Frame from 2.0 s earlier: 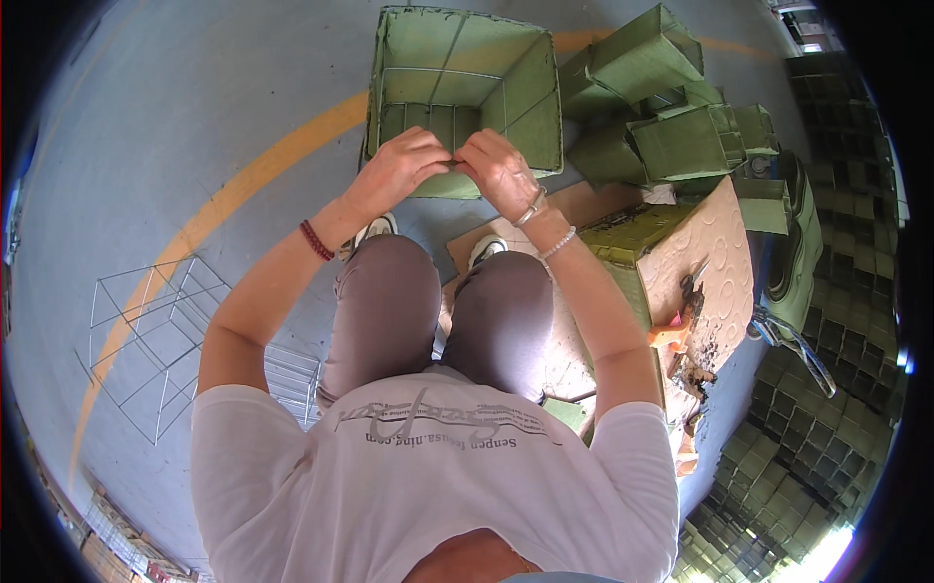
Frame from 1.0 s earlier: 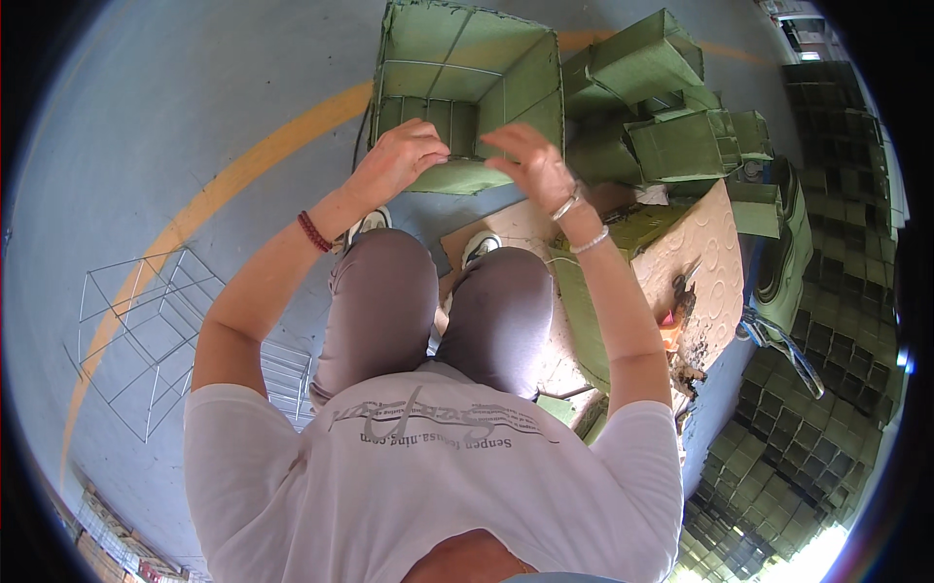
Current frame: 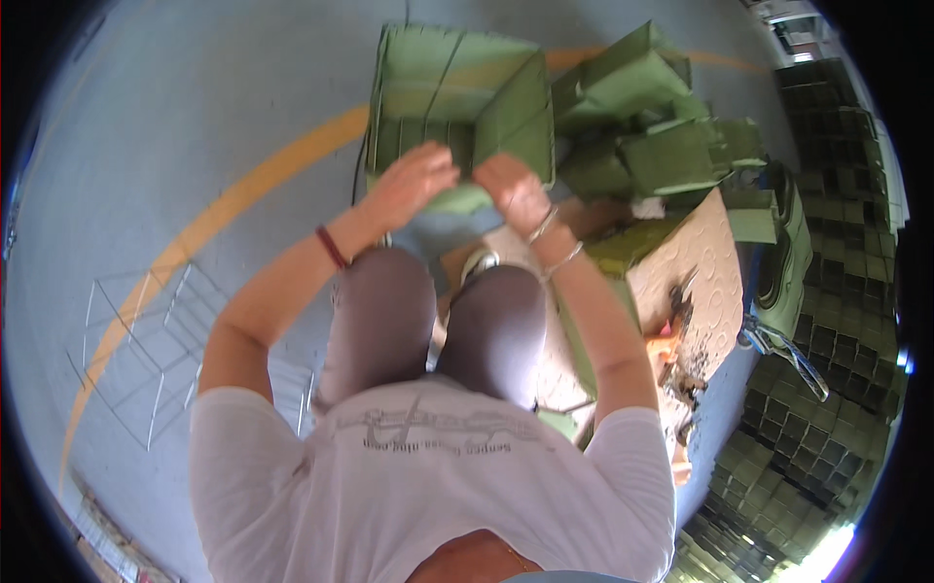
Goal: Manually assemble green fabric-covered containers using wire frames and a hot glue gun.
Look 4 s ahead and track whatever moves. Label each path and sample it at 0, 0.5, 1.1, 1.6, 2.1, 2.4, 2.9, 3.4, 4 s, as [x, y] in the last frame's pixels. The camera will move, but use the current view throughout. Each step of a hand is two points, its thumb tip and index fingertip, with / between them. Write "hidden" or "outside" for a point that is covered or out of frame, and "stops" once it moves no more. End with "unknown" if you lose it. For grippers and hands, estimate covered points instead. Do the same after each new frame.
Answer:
green fabric-covered wire basket: [458, 117] [452, 137] stops
left hand: [444, 192]/[448, 178] [439, 205]/[439, 195] [442, 209]/[442, 199] [439, 191]/[448, 175] [434, 198]/[438, 185] [428, 198]/[428, 189] [458, 207]/[461, 190] [442, 202]/[444, 194] [441, 200]/[439, 191]
right hand: [479, 198]/[481, 191] [466, 202]/[470, 198] [462, 211]/[455, 194] [482, 200]/[481, 190] [474, 202]/[474, 186] [443, 200]/[439, 188] [482, 206]/[487, 192] [479, 202]/[487, 196] [462, 201]/[462, 188]

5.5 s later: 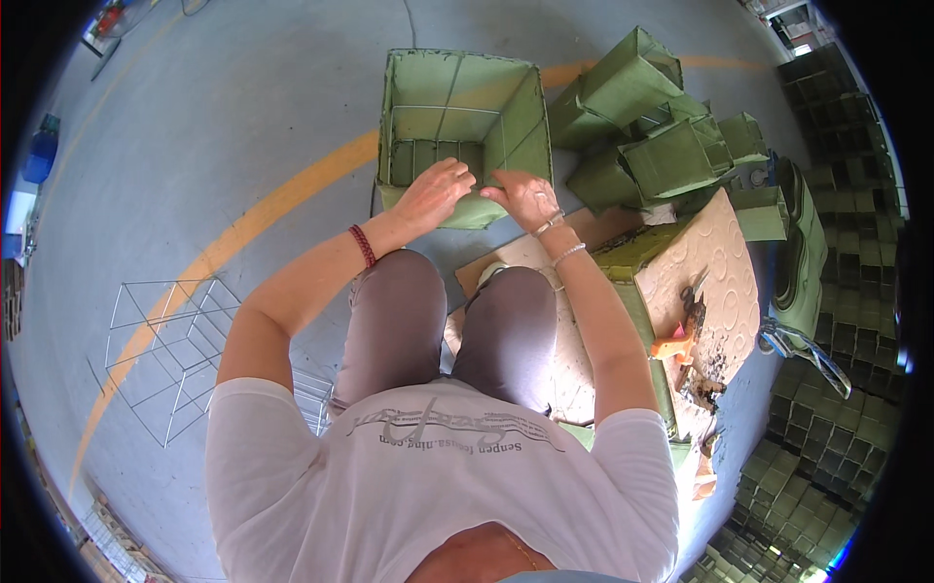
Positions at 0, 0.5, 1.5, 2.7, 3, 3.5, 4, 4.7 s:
left hand: [466, 194]/[467, 185] [457, 193]/[465, 184] [456, 196]/[452, 192] [477, 191]/[471, 192] [482, 191]/[476, 191] [485, 192]/[477, 193] [479, 190]/[472, 191] [468, 187]/[465, 187]
right hand: [482, 194]/[503, 185] [481, 193]/[503, 184] [468, 200]/[476, 193] [505, 193]/[511, 189] [509, 190]/[510, 184] [508, 189]/[506, 183] [509, 190]/[509, 181] [485, 191]/[480, 186]

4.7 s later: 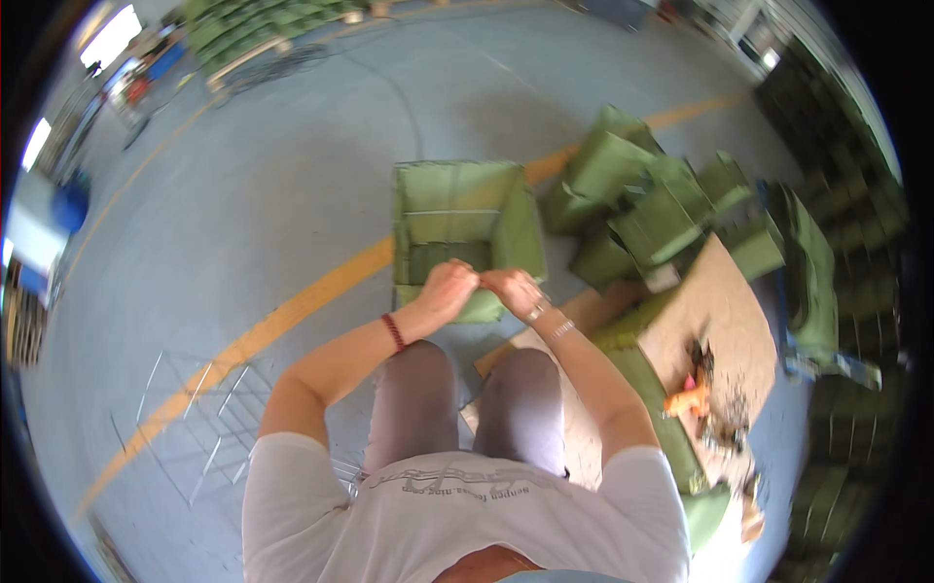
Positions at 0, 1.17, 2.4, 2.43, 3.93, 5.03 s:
left hand: [471, 284]/[469, 285] [472, 290]/[466, 286] [484, 287]/[479, 289] [483, 286]/[477, 288] [480, 267]/[474, 266] [463, 280]/[457, 281]
right hand: [487, 286]/[482, 283] [482, 287]/[481, 282] [509, 285]/[513, 281] [507, 284]/[511, 281] [491, 267]/[491, 263] [479, 278]/[478, 274]

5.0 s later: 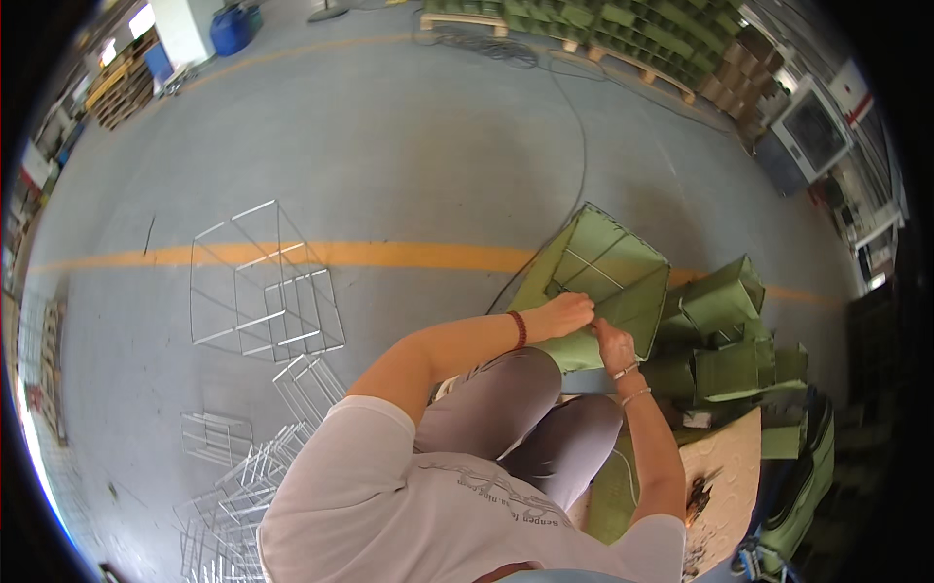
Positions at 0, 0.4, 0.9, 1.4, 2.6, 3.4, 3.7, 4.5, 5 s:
green fabric-covered wire basket: [595, 286] [600, 294] [602, 298] [609, 304] [603, 296] [606, 300] [602, 298] stops
left hand: [582, 324]/[577, 322] [573, 325]/[570, 323] [575, 320]/[575, 318] [590, 309]/[593, 303] [583, 327]/[587, 317] [585, 274]/[582, 249] [564, 259]/[552, 235] [557, 268]/[553, 236] [558, 270]/[555, 238]
right hand: [596, 331]/[598, 327] [589, 333]/[593, 333] [586, 326]/[589, 326] [614, 317]/[616, 307] [596, 337]/[600, 337] [656, 309]/[661, 307] [650, 304]/[651, 311] [653, 261]/[653, 260] [651, 261]/[651, 259]

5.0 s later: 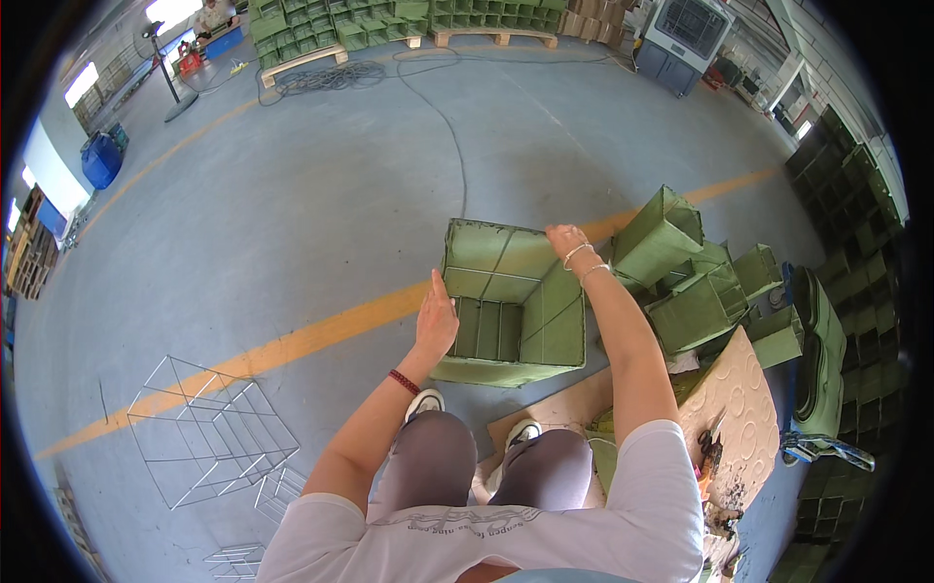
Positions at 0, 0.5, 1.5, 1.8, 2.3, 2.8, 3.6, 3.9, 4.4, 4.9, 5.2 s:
green fabric-covered wire basket: [511, 302] [510, 303] [506, 304] [507, 304] [506, 305] [510, 304] [498, 304] [497, 300] [494, 299] [498, 295] [508, 272]
left hand: [451, 302]/[432, 271] [449, 299]/[430, 269] [449, 300]/[430, 269] [450, 301]/[432, 270] [449, 301]/[430, 271] [445, 254]/[421, 242] [439, 231]/[426, 233] [444, 228]/[431, 236] [430, 226]/[413, 224] [450, 214]/[442, 201] [451, 202]/[441, 193]
right hand: [555, 238]/[554, 235] [528, 232]/[526, 228] [472, 225]/[474, 223] [471, 222]/[469, 223] [458, 226]/[462, 221] [563, 266]/[573, 250] [577, 322]/[575, 315] [574, 319]/[572, 313] [571, 320]/[569, 313] [565, 333]/[573, 323] [590, 283]/[593, 271]

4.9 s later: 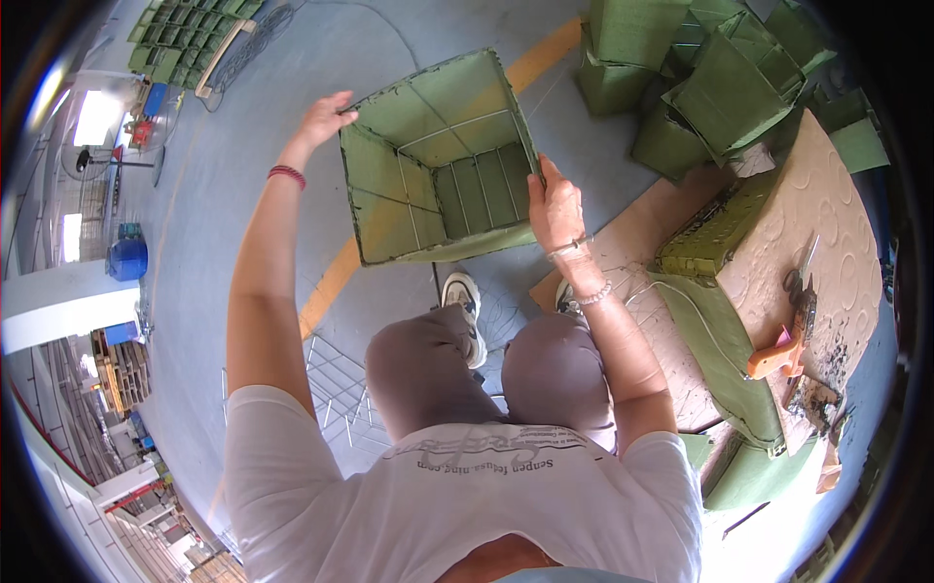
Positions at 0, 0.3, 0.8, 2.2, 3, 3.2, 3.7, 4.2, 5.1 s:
green fabric-covered wire basket: [442, 160] [441, 130] [434, 140] [464, 121] [470, 133] [485, 132] [478, 126] [472, 130] [467, 115]
orange hot glue gun: [788, 354] [788, 354] [788, 354] [788, 354] [796, 337] [801, 367] [797, 354] [793, 348] [785, 322]
left hand: [354, 109]/[347, 99] [346, 98]/[336, 95] [348, 121]/[343, 120] [379, 118]/[378, 100] [385, 133]/[377, 112] [391, 131]/[384, 108] [391, 129]/[382, 105] [385, 132]/[376, 109] [398, 127]/[383, 104]
right hand: [531, 175]/[543, 155] [543, 95]/[539, 77] [514, 63]/[517, 49] unknown

